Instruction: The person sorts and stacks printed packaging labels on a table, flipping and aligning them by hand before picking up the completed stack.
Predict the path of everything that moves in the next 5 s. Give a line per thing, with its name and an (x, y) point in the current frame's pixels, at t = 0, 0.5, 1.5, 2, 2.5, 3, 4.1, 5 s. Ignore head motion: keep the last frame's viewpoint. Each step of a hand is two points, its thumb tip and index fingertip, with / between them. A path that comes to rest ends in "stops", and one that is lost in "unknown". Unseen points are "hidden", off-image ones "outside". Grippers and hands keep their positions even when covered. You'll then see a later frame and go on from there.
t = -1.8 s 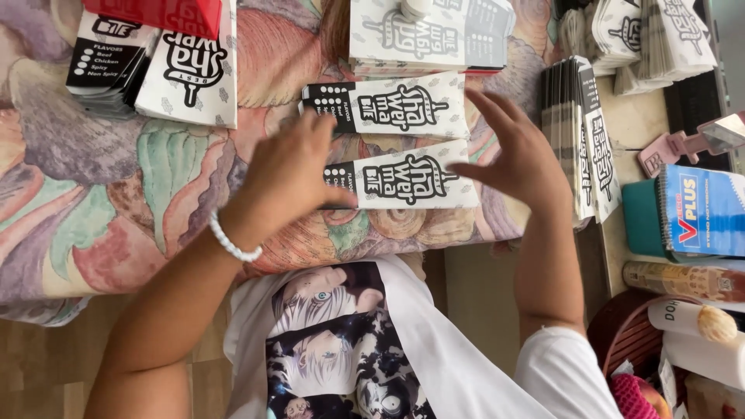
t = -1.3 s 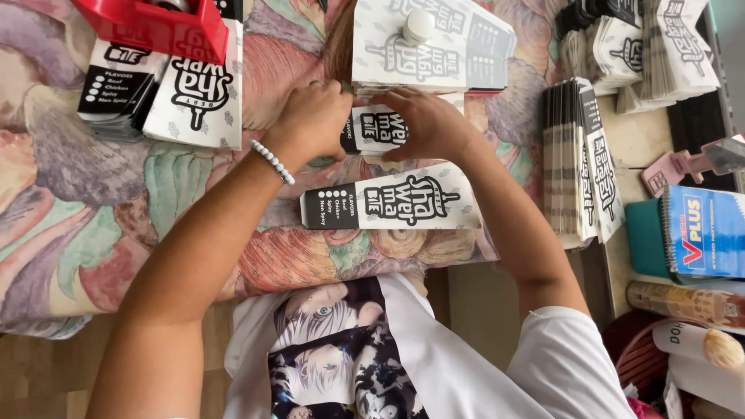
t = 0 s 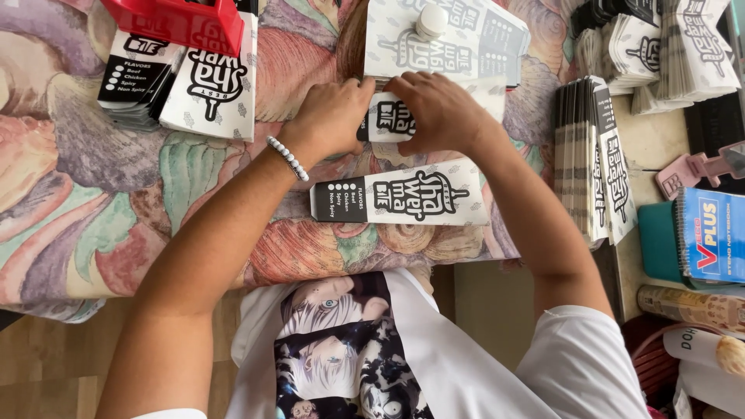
stack of black-and-white shawarma wrappers: (402, 116) (415, 185) (405, 199) (410, 96) (419, 99) (416, 99) (387, 83) (407, 150)
left hand: (361, 158)/(365, 100) (354, 228)/(362, 175) (341, 210)/(360, 172) (425, 162)/(365, 82) (429, 175)/(376, 86) (412, 160)/(384, 115) (416, 167)/(392, 133) (344, 183)/(351, 140)
right hand: (404, 147)/(384, 89) (414, 228)/(389, 157) (392, 188)/(372, 172) (417, 141)/(424, 97) (459, 154)/(425, 106) (465, 159)/(414, 117) (413, 124)/(405, 102) (452, 185)/(425, 108)

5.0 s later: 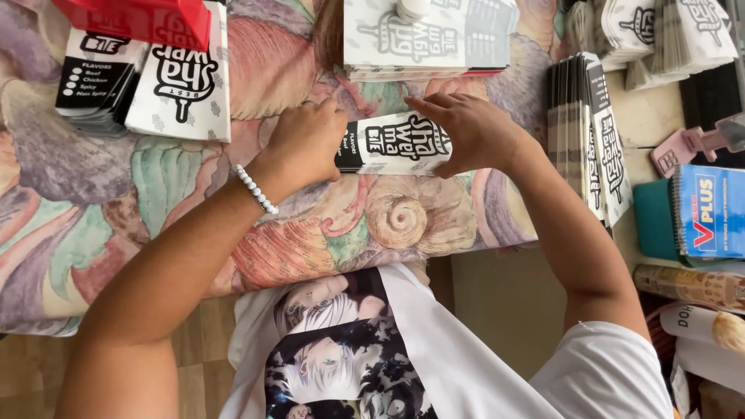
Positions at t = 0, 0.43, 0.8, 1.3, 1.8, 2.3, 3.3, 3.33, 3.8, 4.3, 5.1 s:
left hand: (329, 180)/(334, 134) (326, 177)/(329, 138) (331, 176)/(334, 135) (339, 182)/(329, 139) (330, 177)/(332, 139) (332, 175)/(340, 128) (360, 164)/(363, 125) (360, 164)/(363, 124) (363, 161)/(362, 117) (370, 170)/(364, 127) (365, 169)/(360, 121)
right hand: (442, 176)/(410, 97) (442, 182)/(410, 99) (443, 179)/(407, 94) (452, 178)/(423, 94) (376, 170)/(371, 127) (366, 177)/(360, 134) (436, 171)/(423, 171) (437, 170)/(420, 167) (446, 173)/(403, 165) (399, 175)/(401, 164) (394, 179)/(390, 122)

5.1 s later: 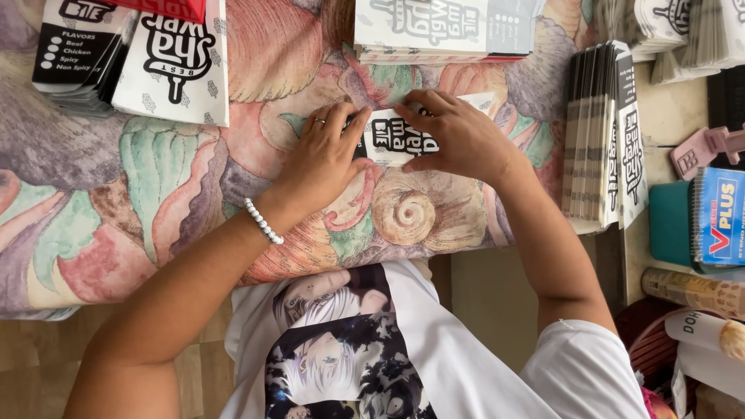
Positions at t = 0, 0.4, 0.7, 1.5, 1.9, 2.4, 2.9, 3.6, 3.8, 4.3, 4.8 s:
left hand: (372, 162)/(370, 110) (356, 173)/(357, 127) (357, 173)/(355, 129) (346, 163)/(345, 118) (333, 168)/(336, 122) (336, 169)/(336, 123) (333, 164)/(332, 127) (379, 142)/(375, 105) (376, 149)/(375, 113) (378, 153)/(381, 108) (382, 159)/(368, 105)
right hand: (402, 174)/(400, 112) (405, 175)/(399, 112) (404, 178)/(398, 116) (472, 178)/(524, 78) (470, 180)/(509, 98) (462, 181)/(492, 88) (399, 167)/(400, 110) (379, 171)/(373, 122) (378, 170)/(374, 122) (413, 175)/(412, 111) (428, 180)/(430, 102)

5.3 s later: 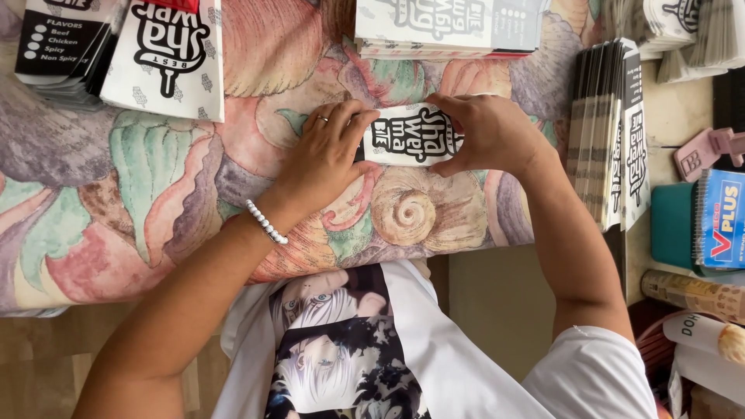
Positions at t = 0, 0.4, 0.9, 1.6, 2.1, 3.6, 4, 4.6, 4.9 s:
left hand: (378, 168)/(380, 114) (376, 167)/(381, 108) (379, 168)/(383, 128) (395, 153)/(399, 104) (396, 151)/(411, 110) (385, 156)/(389, 102) (379, 160)/(385, 108) (376, 159)/(386, 101) (379, 160)/(383, 108)
right hand: (435, 175)/(428, 99) (435, 177)/(426, 106) (395, 166)/(399, 109) (415, 174)/(419, 110) (482, 125)/(493, 57) (475, 165)/(491, 98) (456, 136)/(463, 89) (457, 157)/(464, 109) (410, 161)/(409, 135)

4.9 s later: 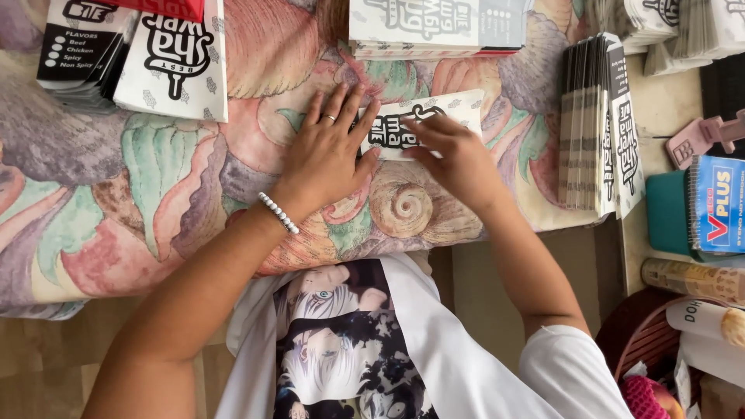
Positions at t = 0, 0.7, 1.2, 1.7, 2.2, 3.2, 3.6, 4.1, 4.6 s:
left hand: (376, 153)/(377, 104) (381, 147)/(377, 98) (380, 148)/(377, 96) (376, 151)/(370, 102) (348, 161)/(351, 131) (345, 159)/(350, 141) (347, 160)/(349, 144) (386, 146)/(381, 98) (387, 142)/(383, 95)
right hand: (405, 153)/(403, 128) (475, 143)/(475, 147) (429, 106)/(417, 109) (417, 171)/(410, 93) (417, 170)/(405, 90) (430, 160)/(418, 110) (400, 161)/(394, 107) (411, 165)/(410, 106) (487, 129)/(488, 63)

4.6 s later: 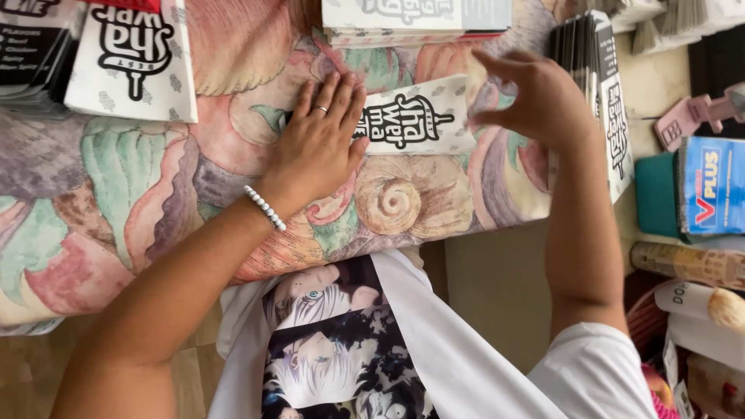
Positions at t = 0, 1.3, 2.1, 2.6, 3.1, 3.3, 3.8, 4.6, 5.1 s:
stack of black-and-white shawarma wrappers: (387, 122) (379, 129) (382, 19) (383, 54) (304, 89) (304, 95) (289, 89) (345, 16) (318, 165)
left hand: (372, 139)/(365, 88) (353, 160)/(374, 73) (387, 86)/(343, 73) (346, 101)/(343, 71) (293, 86)/(294, 60) (281, 85)/(282, 57) (260, 117)/(253, 51) (216, 118)/(229, 104) (211, 105)/(322, 157)
right hand: (474, 120)/(473, 50) (376, 112)/(375, 107) (384, 86)/(383, 39) (383, 94)/(385, 62) (324, 100)/(306, 84) (334, 96)/(330, 84) (313, 79)/(309, 70) (347, 52)/(377, 69) (363, 92)/(340, 83)

